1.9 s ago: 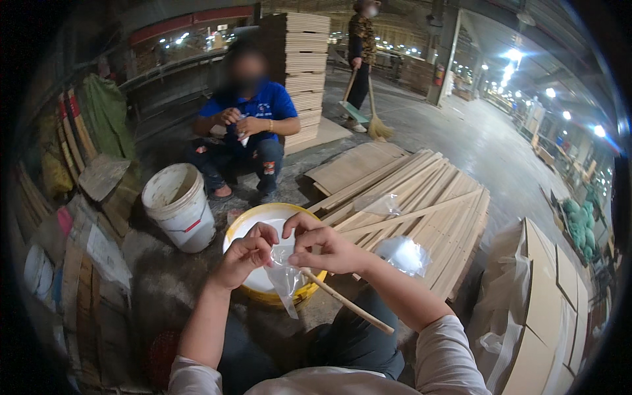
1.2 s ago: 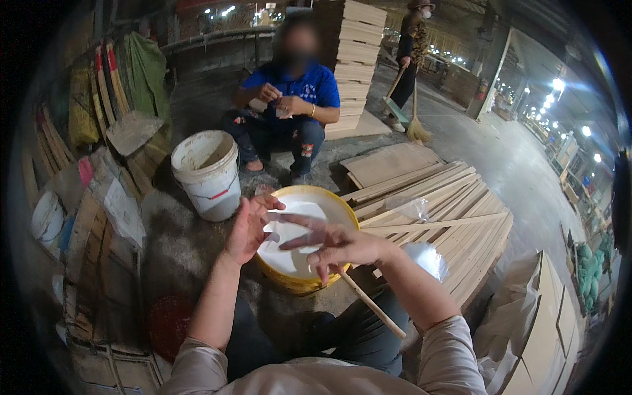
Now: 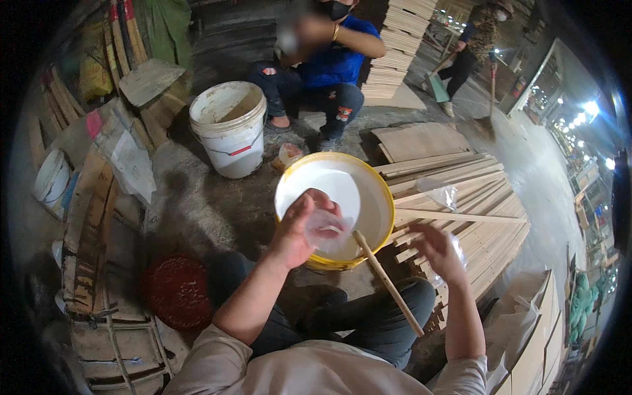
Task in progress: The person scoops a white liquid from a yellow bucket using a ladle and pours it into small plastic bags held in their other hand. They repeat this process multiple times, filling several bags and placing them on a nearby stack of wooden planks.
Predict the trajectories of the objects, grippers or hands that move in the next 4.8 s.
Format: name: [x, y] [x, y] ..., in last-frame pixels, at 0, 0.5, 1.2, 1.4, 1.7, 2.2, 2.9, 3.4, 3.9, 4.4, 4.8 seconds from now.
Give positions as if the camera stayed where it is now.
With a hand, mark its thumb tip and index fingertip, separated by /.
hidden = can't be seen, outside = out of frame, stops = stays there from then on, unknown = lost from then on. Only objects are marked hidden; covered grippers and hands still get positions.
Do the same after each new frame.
small clear plastic bag: [327, 230] [248, 171] [225, 178] [225, 177] [220, 180] [223, 177] [217, 177] [218, 174] [215, 176] [263, 171] [339, 168]
wooden-handled ladle: [381, 274] [381, 240] [337, 227] [327, 233] [330, 231] [326, 223] [320, 245] [315, 239] [309, 227] [338, 184] [391, 177]
left hand: [304, 199]/[327, 205] [230, 165]/[256, 166] [208, 171]/[231, 167] [210, 172]/[231, 166] [207, 173]/[226, 169] [209, 172]/[226, 167] [197, 174]/[216, 164] [197, 173]/[220, 163] [194, 175]/[217, 164] [244, 165]/[263, 161] [322, 156]/[334, 162]
right hand: [413, 248]/[410, 231] [397, 276]/[396, 257] [357, 247]/[349, 232] [345, 250]/[337, 234] [348, 249]/[341, 237] [342, 248]/[338, 233] [325, 274]/[325, 257] [319, 270]/[318, 253] [315, 253]/[312, 238] [346, 219]/[344, 200] [399, 223]/[400, 198]

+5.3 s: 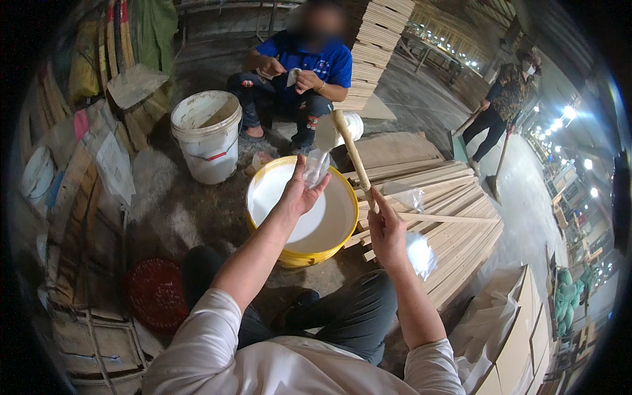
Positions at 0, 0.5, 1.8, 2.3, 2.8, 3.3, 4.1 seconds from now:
small clear plastic bag: [315, 168] [314, 169] [316, 170] [316, 170] [315, 170] [309, 172] [272, 148]
wooden-handled ladle: [359, 170] [358, 170] [355, 173] [355, 173] [354, 172] [367, 190] [345, 263]
left hand: [300, 155]/[313, 161] [297, 156]/[312, 161] [297, 162]/[312, 163] [296, 162]/[311, 163] [295, 161]/[310, 162] [292, 164]/[310, 164] [273, 142]/[289, 153]
right hand: [375, 216]/[376, 191] [379, 211]/[377, 187] [381, 214]/[375, 190] [380, 213]/[375, 190] [380, 213]/[374, 189] [376, 217]/[375, 200] [363, 296]/[362, 282]

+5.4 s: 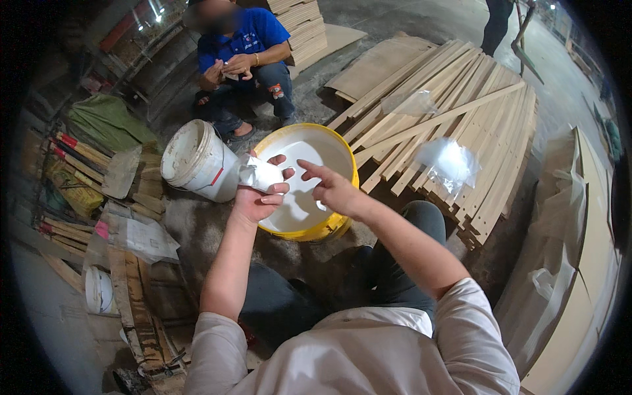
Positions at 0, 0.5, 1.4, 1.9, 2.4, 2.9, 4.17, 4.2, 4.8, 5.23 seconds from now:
small clear plastic bag: [260, 174] [263, 184] [263, 190] [246, 189] [277, 179] [289, 170] [280, 170] [281, 172] [252, 154] [264, 152]
left hand: [251, 156]/[282, 158] [259, 165]/[289, 165] [258, 172]/[282, 171] [244, 170]/[271, 172] [270, 170]/[285, 165] [277, 172]/[288, 161] [267, 167]/[270, 170] [268, 166]/[270, 170] [217, 161]/[227, 155] [253, 147]/[271, 137]
right hand: [318, 194]/[299, 165] [321, 191]/[294, 182] [316, 186]/[296, 160] [372, 174]/[350, 168] [301, 178]/[298, 164] [299, 169]/[302, 157] [280, 149]/[283, 132] [281, 149]/[284, 132] [243, 118]/[247, 99] [251, 134]/[247, 112]

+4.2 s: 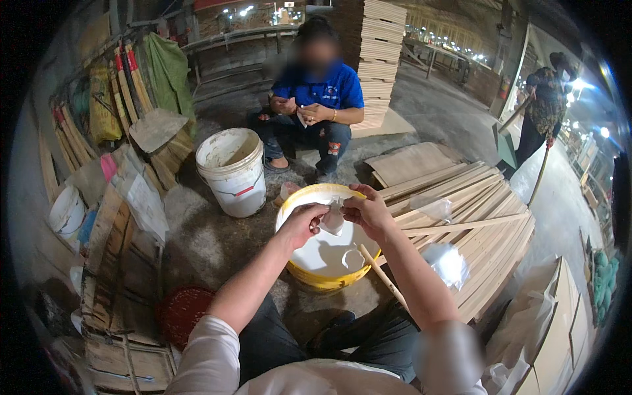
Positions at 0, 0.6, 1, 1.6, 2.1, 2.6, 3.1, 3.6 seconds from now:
small clear plastic bag: [333, 218] [324, 193] [337, 197] [300, 211] [306, 211] [275, 194] [272, 160] [252, 156]
left hand: [324, 209]/[323, 213] [290, 181]/[298, 181] [322, 187]/[341, 187] [311, 197]/[334, 207] [314, 198]/[334, 202] [277, 187]/[290, 185] [268, 153]/[277, 148] [251, 153]/[258, 145]
right hand: [346, 201]/[350, 188] [336, 161]/[342, 147] [346, 179]/[348, 159] [350, 226]/[357, 209] [378, 230]/[373, 210] [454, 280]/[461, 267] [458, 273]/[461, 274] [441, 256]/[441, 257]

